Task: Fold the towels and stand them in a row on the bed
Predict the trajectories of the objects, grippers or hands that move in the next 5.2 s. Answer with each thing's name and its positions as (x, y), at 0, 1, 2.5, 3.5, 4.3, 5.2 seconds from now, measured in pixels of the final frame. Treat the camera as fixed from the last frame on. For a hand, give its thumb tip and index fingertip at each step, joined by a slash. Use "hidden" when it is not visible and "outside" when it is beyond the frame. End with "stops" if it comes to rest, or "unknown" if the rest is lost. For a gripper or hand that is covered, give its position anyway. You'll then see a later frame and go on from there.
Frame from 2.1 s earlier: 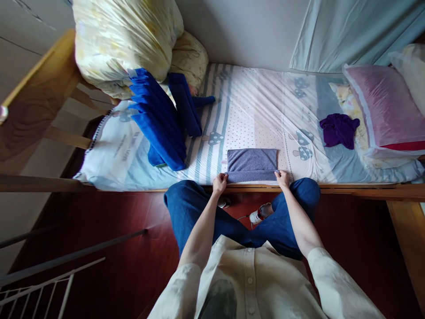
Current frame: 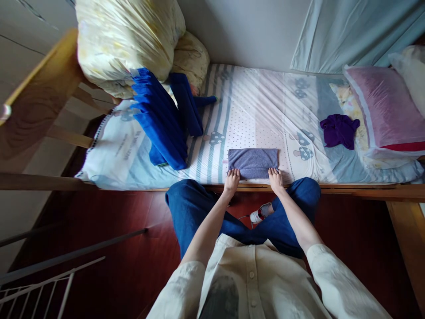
left hand: (236, 178)/(240, 169) (230, 174)/(230, 171) (228, 170)/(228, 172) (233, 176)/(237, 166) (229, 172)/(228, 169) (226, 168)/(226, 167)
right hand: (271, 175)/(267, 168) (275, 172)/(275, 172) (275, 171)/(276, 173) (271, 174)/(265, 167) (273, 172)/(274, 171) (275, 167)/(276, 167)

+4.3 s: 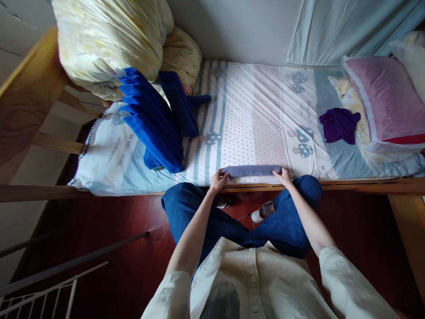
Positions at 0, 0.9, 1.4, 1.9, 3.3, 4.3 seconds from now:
gray-lavender towel: (251, 171) (251, 168) (248, 168) (255, 167) (177, 122) (179, 113)
left hand: (227, 173)/(226, 169) (224, 168)/(225, 167) (231, 178)/(234, 167) (238, 198)/(241, 193) unknown
right hand: (272, 171)/(274, 170) (275, 165)/(276, 165) (264, 171)/(264, 162) (243, 174)/(238, 162) (153, 114)/(163, 107) (146, 97)/(157, 92)

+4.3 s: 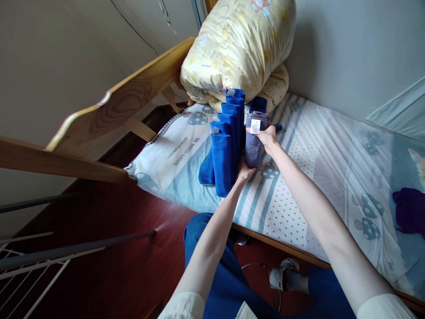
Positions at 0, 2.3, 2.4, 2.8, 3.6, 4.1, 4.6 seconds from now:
deep purple towel: (410, 211) hidden (408, 211) (352, 238) (327, 239) (328, 244) (337, 255)
left hand: (255, 168)/(247, 154) (293, 236)/(299, 218) (294, 236)/(299, 218) (310, 253)/(309, 234) (329, 285)/(320, 278) (258, 231)/(253, 225) (263, 240)/(262, 226)

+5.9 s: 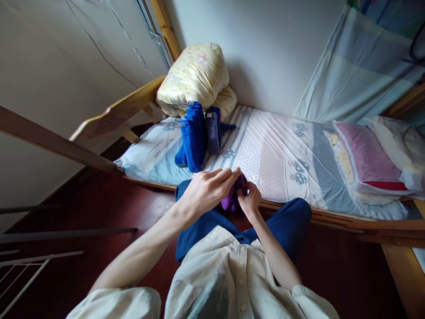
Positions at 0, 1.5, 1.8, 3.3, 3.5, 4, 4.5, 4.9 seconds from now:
deep purple towel: (232, 197) (247, 177) (262, 174) (275, 143) (271, 155) (267, 165) (266, 170) (263, 165)
left hand: (231, 178)/(242, 172) (165, 152)/(169, 156) (185, 141)/(186, 146) (220, 130)/(222, 129) (220, 157)/(224, 156) (218, 178)/(226, 176) (215, 182)/(219, 183) (249, 177)/(250, 171)
right hand: (240, 188)/(240, 189) (349, 181)/(341, 180) (360, 184)/(355, 183) unknown

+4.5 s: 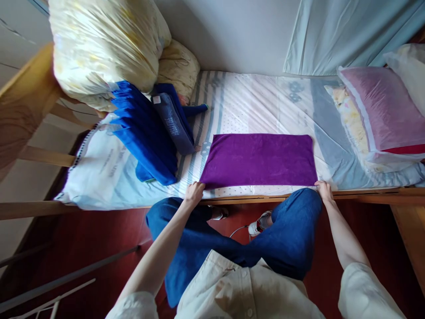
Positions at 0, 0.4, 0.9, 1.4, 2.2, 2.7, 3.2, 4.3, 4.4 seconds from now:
left hand: (200, 188)/(207, 187) (241, 172)/(241, 163) (241, 176)/(240, 165) (240, 177)/(240, 164) (241, 175)/(241, 164) (241, 174)/(241, 164) (208, 175)/(210, 167) (214, 134)/(214, 135) (215, 134)/(214, 136)
right hand: (317, 184)/(314, 186) (286, 164)/(282, 160) (242, 168)/(241, 158) (291, 164)/(291, 156) (308, 159)/(311, 154) (257, 172)/(261, 163) stops

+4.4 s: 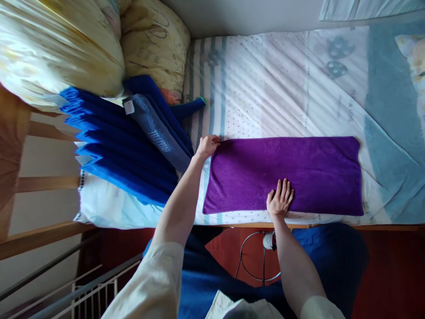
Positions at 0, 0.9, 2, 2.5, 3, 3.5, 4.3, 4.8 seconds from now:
deep purple towel: (284, 175) (275, 174) (266, 176) (269, 175) stops
left hand: (219, 139)/(219, 140) (231, 151)/(225, 138) (231, 148)/(228, 136) (233, 152)/(226, 136) (232, 150)/(225, 138) (232, 151)/(225, 139) (233, 151)/(225, 140) (287, 229)/(295, 217)
right hand: (273, 191)/(279, 179) (273, 192)/(278, 180) (362, 137)/(366, 133) (338, 145)/(348, 138) (337, 164)/(344, 153) (285, 159)/(287, 147) (334, 181)/(338, 168) (307, 202)/(305, 194)

